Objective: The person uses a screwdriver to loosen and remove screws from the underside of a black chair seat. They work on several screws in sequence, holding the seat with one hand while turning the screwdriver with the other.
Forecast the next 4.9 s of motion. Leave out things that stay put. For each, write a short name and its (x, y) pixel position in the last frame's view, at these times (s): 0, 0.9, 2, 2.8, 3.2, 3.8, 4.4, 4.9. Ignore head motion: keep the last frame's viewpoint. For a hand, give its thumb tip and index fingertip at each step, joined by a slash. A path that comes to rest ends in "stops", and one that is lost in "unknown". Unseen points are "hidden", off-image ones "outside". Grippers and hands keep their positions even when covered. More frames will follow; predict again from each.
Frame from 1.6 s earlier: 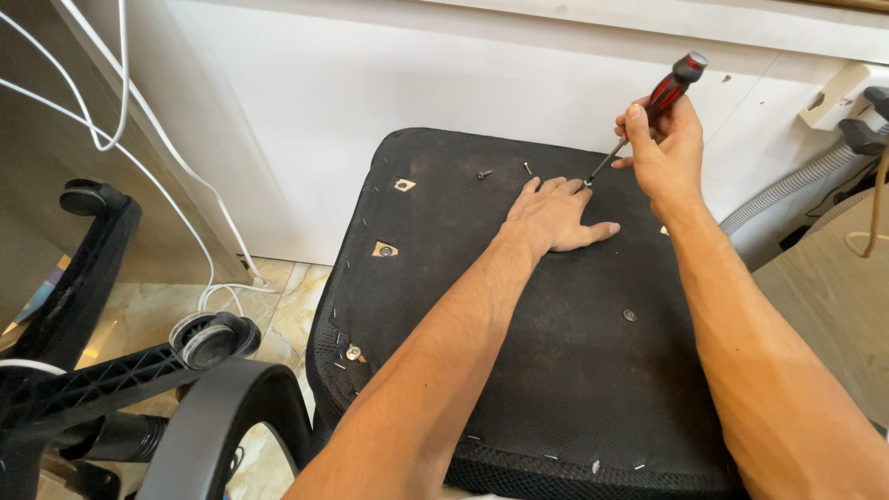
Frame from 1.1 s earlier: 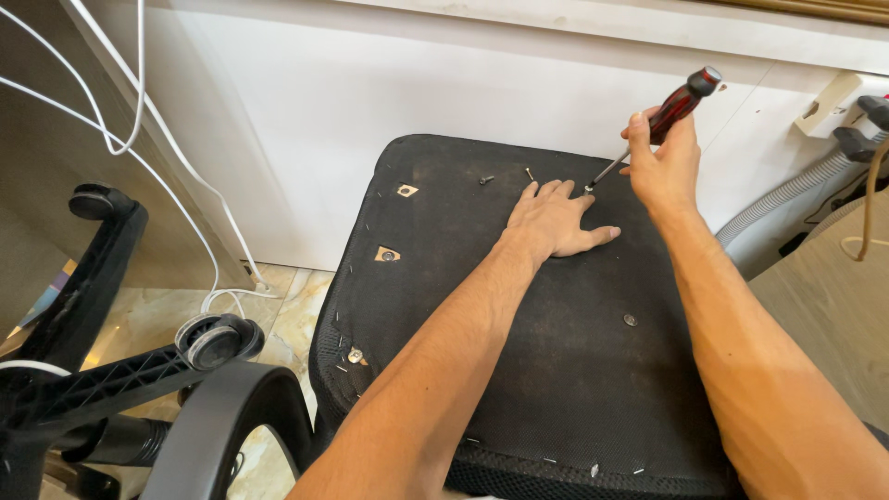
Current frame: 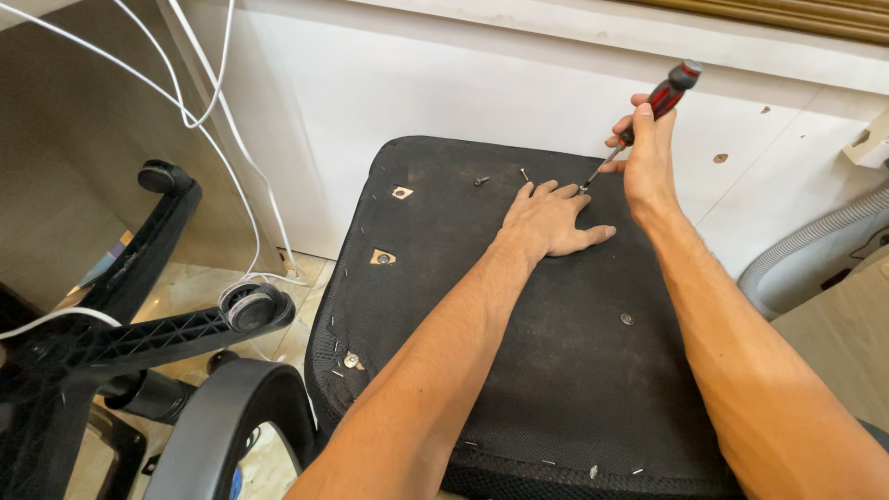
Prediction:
red and black screwdriver: (649, 114) (643, 121) (629, 120) (618, 118) (618, 122) (617, 123) (620, 132) (621, 122)
left hand: (611, 234)/(584, 199) (606, 235)/(578, 203) (594, 233)/(565, 200) (592, 235)/(564, 202) (562, 219)/(535, 174) (556, 221)/(521, 190) (541, 220)/(512, 192) (533, 214)/(491, 188)
right hand: (645, 109)/(636, 103) (644, 114)/(637, 106) (640, 112)/(671, 51) (629, 107)/(649, 62) (624, 109)/(649, 60) (622, 117)/(647, 61) (621, 116)/(652, 67) (631, 117)/(648, 65)

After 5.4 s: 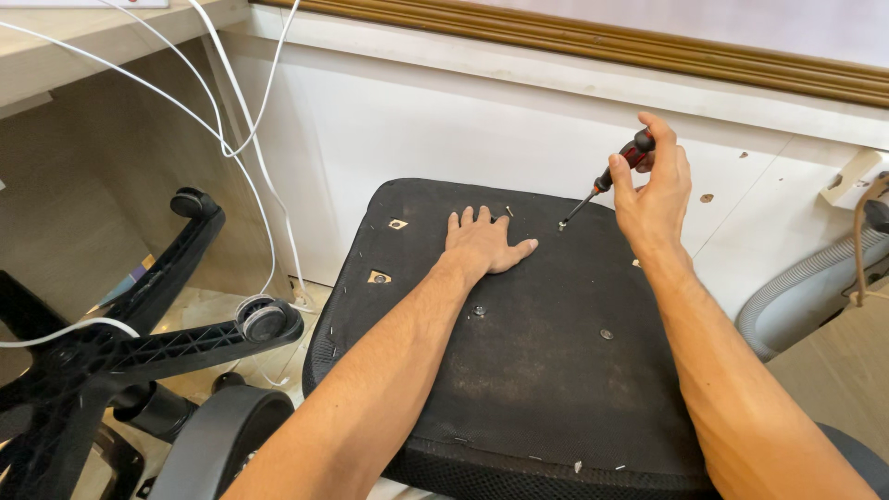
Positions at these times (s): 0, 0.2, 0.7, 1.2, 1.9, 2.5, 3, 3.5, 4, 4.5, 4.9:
left hand: (535, 244)/(504, 218) (533, 246)/(506, 221) (531, 245)/(501, 225) (518, 242)/(479, 214) (509, 235)/(482, 195) unknown
right hand: (617, 158)/(643, 117) (621, 159)/(641, 111) (620, 155)/(642, 112) (613, 161)/(625, 115) (605, 162)/(620, 119) (621, 163)/(636, 115) (633, 182)/(650, 120) (604, 165)/(626, 127) (610, 167)/(637, 131) (616, 162)/(629, 119) (612, 161)/(621, 117)

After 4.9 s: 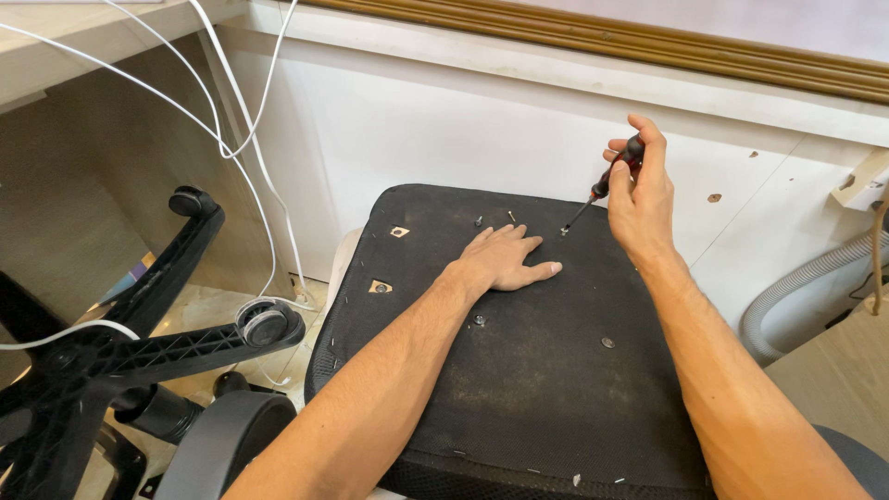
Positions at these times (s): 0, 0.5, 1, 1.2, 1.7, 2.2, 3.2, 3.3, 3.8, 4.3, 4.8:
right hand: (620, 163)/(631, 118) (616, 170)/(640, 128) (615, 164)/(642, 120) (607, 170)/(632, 123) (612, 169)/(637, 122) (623, 162)/(638, 113) (611, 161)/(632, 124) (616, 159)/(633, 114) (622, 167)/(645, 128) (613, 189)/(641, 118) (624, 166)/(636, 119)

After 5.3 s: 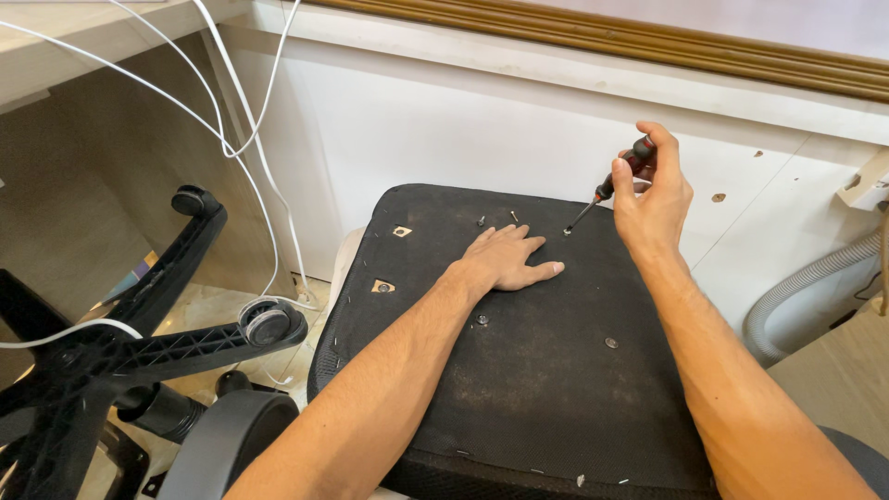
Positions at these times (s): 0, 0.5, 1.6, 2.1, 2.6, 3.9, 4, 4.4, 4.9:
right hand: (622, 163)/(641, 126) (621, 161)/(644, 119) (617, 161)/(641, 116) (613, 166)/(630, 122) (619, 162)/(638, 122) (620, 170)/(647, 132) (628, 159)/(659, 121) (632, 161)/(654, 115) (621, 164)/(638, 120)

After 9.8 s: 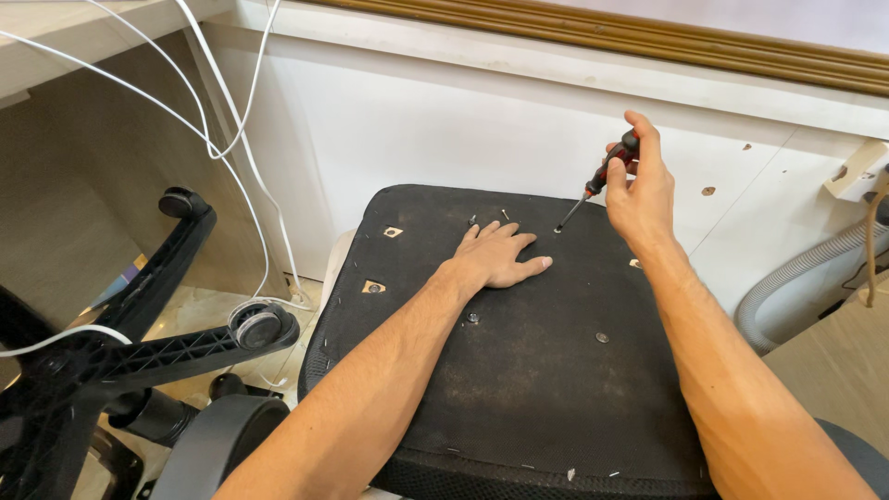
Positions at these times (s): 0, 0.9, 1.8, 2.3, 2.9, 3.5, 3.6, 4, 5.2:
right hand: (613, 164)/(628, 118) (599, 152)/(621, 113) (605, 161)/(618, 120) (601, 159)/(612, 119) (598, 162)/(614, 125) (604, 156)/(613, 116) (602, 159)/(612, 113) (601, 161)/(618, 114) (608, 159)/(635, 112)

